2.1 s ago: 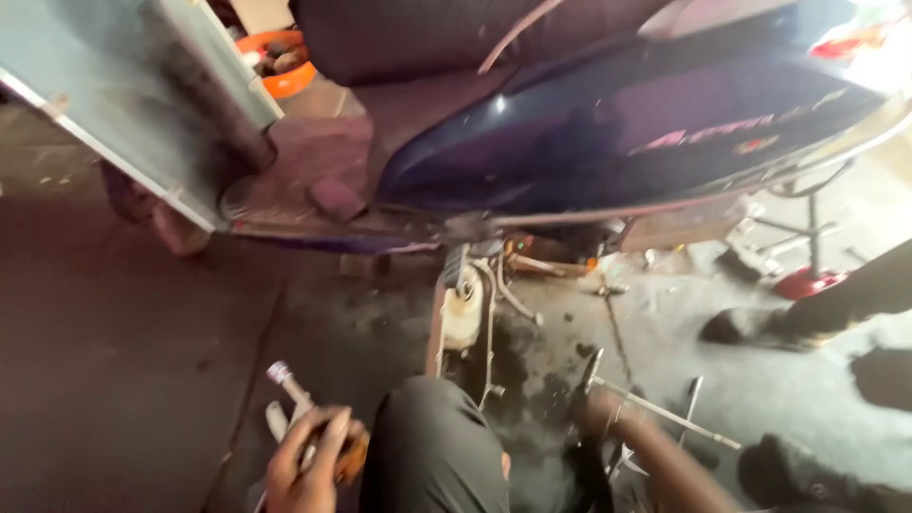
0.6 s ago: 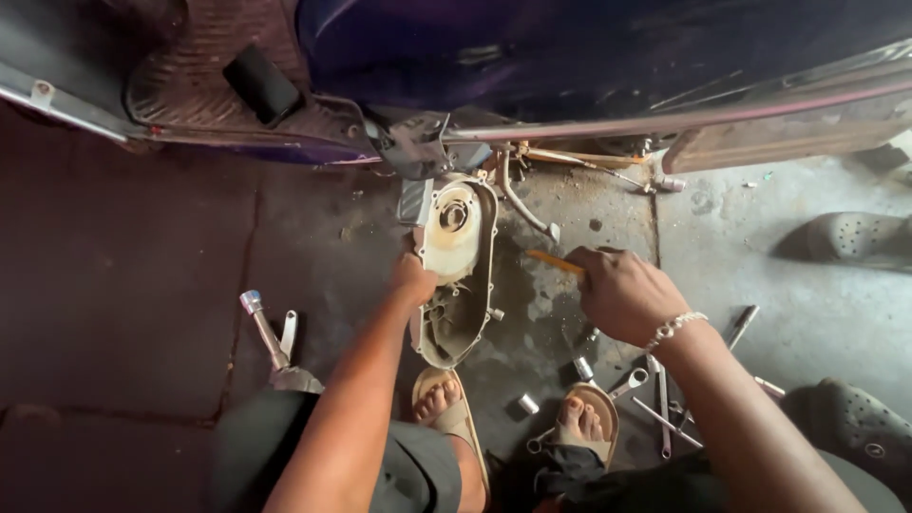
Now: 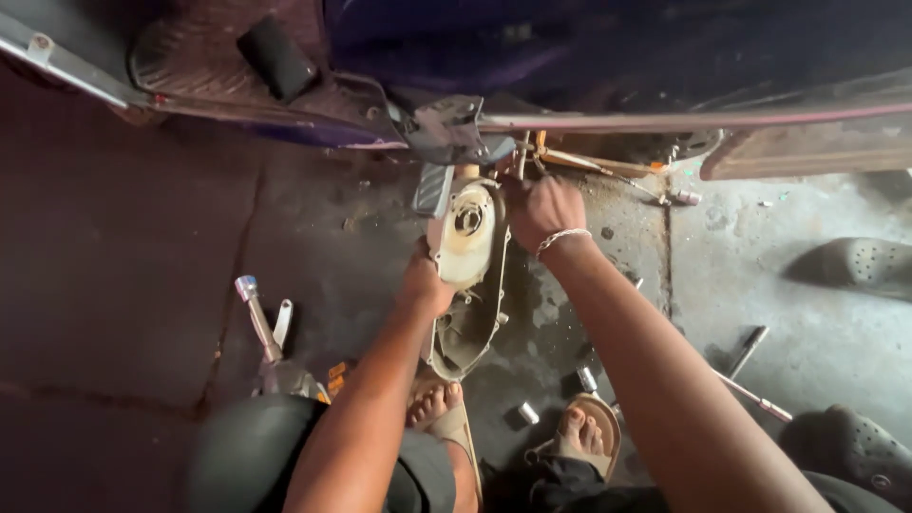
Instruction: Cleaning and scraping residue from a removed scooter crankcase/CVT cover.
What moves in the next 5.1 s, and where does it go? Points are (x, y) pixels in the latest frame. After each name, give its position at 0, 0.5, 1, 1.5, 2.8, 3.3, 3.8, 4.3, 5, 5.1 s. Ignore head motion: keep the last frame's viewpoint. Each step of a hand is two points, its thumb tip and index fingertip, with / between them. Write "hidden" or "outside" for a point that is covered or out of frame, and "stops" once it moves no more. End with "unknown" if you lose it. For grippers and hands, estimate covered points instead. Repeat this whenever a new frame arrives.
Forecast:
metal CVT cover: (466, 274) (457, 272) (456, 273) (453, 278) (468, 310) (406, 298) (400, 298) (415, 304) (440, 308) (441, 307)
yellow-handled scraper blade: hidden hidden hidden hidden (620, 250) (537, 254) (522, 321) (523, 357) (521, 365) (512, 374)
left hand: (468, 268)/(434, 239) (467, 275)/(432, 240) (461, 275)/(433, 243) (469, 271)/(439, 244) (454, 270)/(447, 262) (439, 274)/(429, 262) (436, 266)/(431, 259) (446, 263)/(441, 257) (455, 250)/(447, 243) (456, 251)/(449, 244)
right hand: (510, 189)/(507, 182) (497, 194)/(508, 178) (495, 195)/(509, 178) (497, 204)/(501, 193) (591, 251)/(585, 249) (521, 263)/(514, 253) (513, 312)/(510, 304) (513, 350)/(510, 348) (511, 360)/(511, 367) (507, 359)/(508, 365)

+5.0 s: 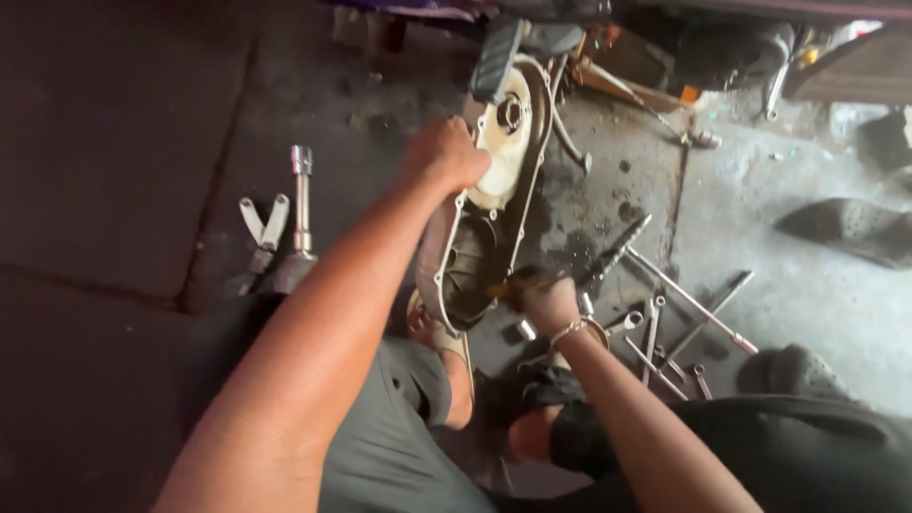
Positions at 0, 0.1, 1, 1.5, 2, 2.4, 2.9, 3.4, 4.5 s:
yellow-handled scraper blade: (516, 286) (506, 295) (495, 290) (509, 282) (516, 276) (493, 261) (494, 266) (502, 255) (502, 257)
right hand: (506, 281)/(504, 287) (504, 279)/(502, 285) (495, 278)/(502, 286) (497, 281)/(503, 285) (492, 281)/(502, 286) (487, 261)/(488, 253) (481, 267)/(484, 267) (494, 253)/(497, 245) (486, 259)/(486, 253)

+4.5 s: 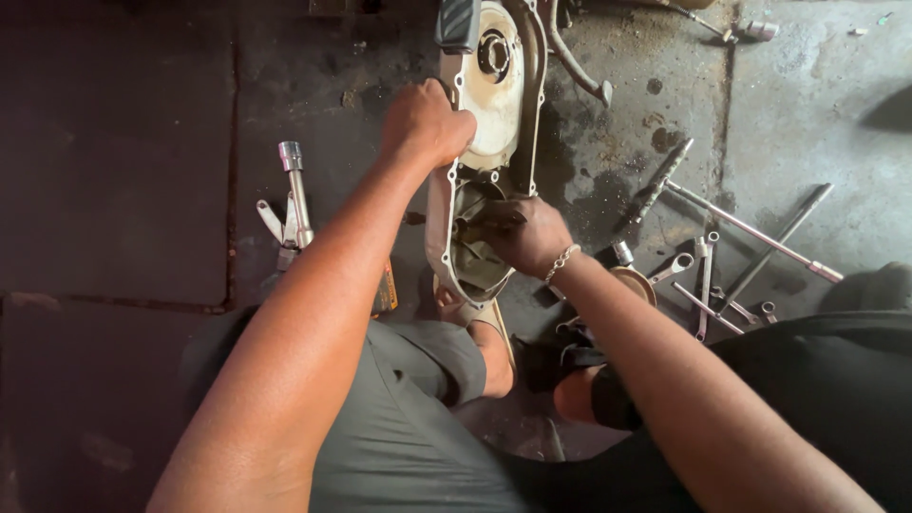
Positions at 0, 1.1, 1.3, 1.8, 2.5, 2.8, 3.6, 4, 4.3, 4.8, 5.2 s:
yellow-handled scraper blade: (492, 222) (487, 221) (488, 220) (487, 219) (570, 161) (560, 129) (536, 138) (510, 132) (516, 129) (497, 109) (516, 124)
left hand: (448, 118)/(438, 112) (447, 120)/(434, 111) (448, 120)/(435, 110) (450, 124)/(435, 109) (443, 135)/(430, 115) (451, 149)/(422, 105) (459, 125)/(424, 77) (447, 81)/(438, 73) (450, 85)/(439, 81) (458, 97)/(439, 93) (456, 96)/(439, 103)
right hand: (474, 228)/(475, 221) (471, 229)/(465, 222) (476, 233)/(465, 225) (476, 222)/(485, 220) (545, 165)/(553, 163) (546, 125)/(549, 111) (523, 157)/(532, 132) (500, 128)/(507, 109) (495, 121)/(506, 104) (490, 120)/(501, 103) (495, 112)/(503, 101)

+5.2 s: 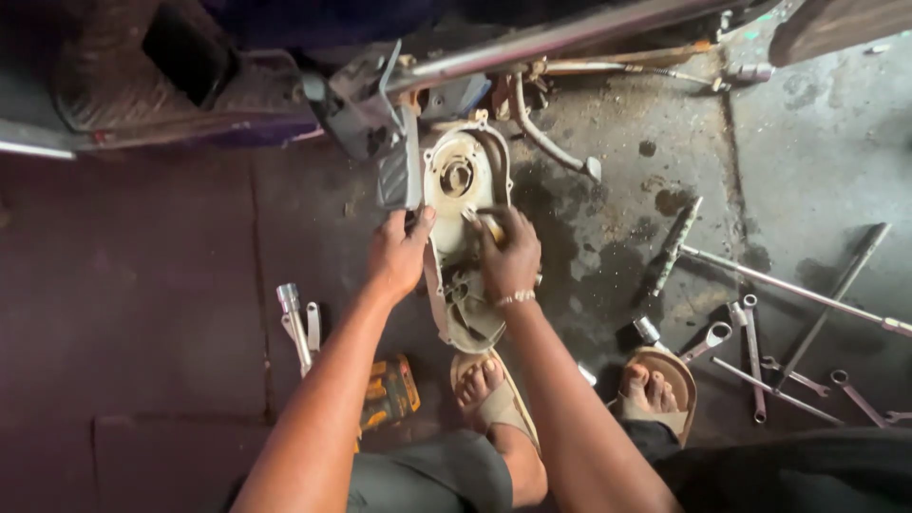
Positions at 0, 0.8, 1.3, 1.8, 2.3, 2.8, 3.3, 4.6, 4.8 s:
yellow-handled scraper blade: (487, 225) (468, 218) (478, 212) (520, 224) (507, 225) (498, 173) (500, 173) (525, 171) (522, 175)
left hand: (430, 208)/(421, 211) (431, 206)/(418, 198) (442, 212)/(418, 196) (456, 237)/(404, 189) (462, 250)/(411, 191) (471, 252)/(418, 201) (468, 259)/(419, 207) (484, 252)/(413, 199) (484, 253)/(412, 200)
right hand: (465, 218)/(472, 207) (457, 217)/(464, 210) (472, 209)/(480, 198) (506, 216)/(518, 215) (493, 200)/(504, 200) (490, 174)/(499, 169) (486, 173)/(498, 169) (528, 163)/(538, 152) (507, 179)/(515, 165)

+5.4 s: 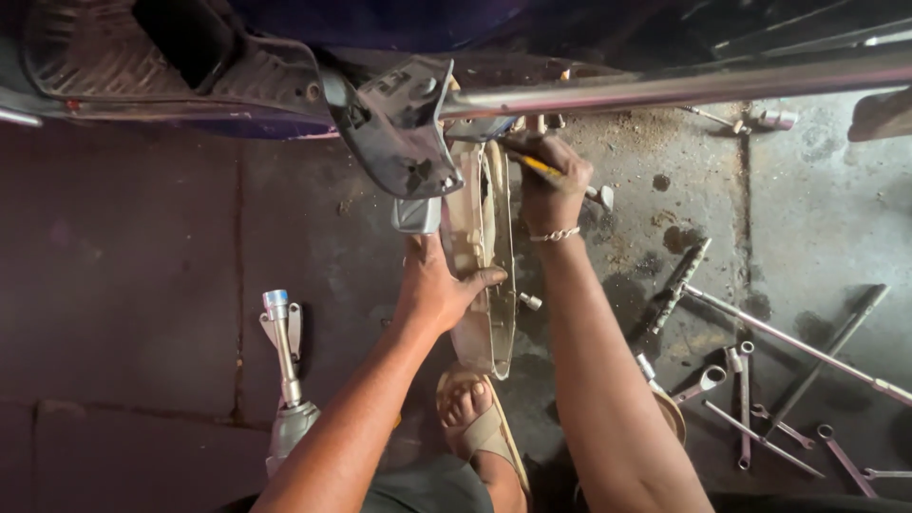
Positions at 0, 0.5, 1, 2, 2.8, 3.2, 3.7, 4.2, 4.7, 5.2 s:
yellow-handled scraper blade: (534, 164) (533, 165) (518, 176) (529, 169) (522, 158) (524, 163) (533, 178) (534, 156) (538, 166) (546, 158)
right hand: (510, 149)/(509, 142) (515, 153)/(516, 146) (507, 154)/(507, 141) (528, 160)/(530, 134) (517, 162)/(518, 155) (519, 185)/(521, 174) (521, 195)/(526, 188) (529, 159)/(523, 153) (528, 183)/(526, 172) (531, 171)/(528, 164)

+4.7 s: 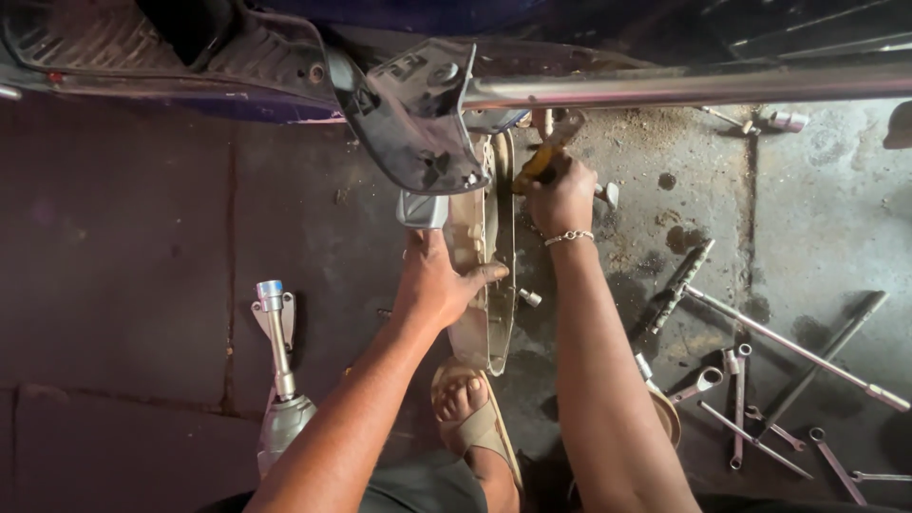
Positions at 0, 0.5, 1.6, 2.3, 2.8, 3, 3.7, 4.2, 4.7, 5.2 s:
yellow-handled scraper blade: (546, 154) (555, 146) (549, 207) (533, 168) (520, 154) (515, 158) (505, 146) (506, 143) (529, 172) (520, 166)
right hand: (535, 171)/(532, 159) (539, 159)/(536, 151) (546, 183)/(540, 180) (540, 163)/(546, 155) (519, 158)/(522, 144) (509, 156)/(513, 145) (504, 145)/(514, 146) (507, 144)/(520, 145) (522, 170)/(529, 163) (509, 166)/(522, 168)

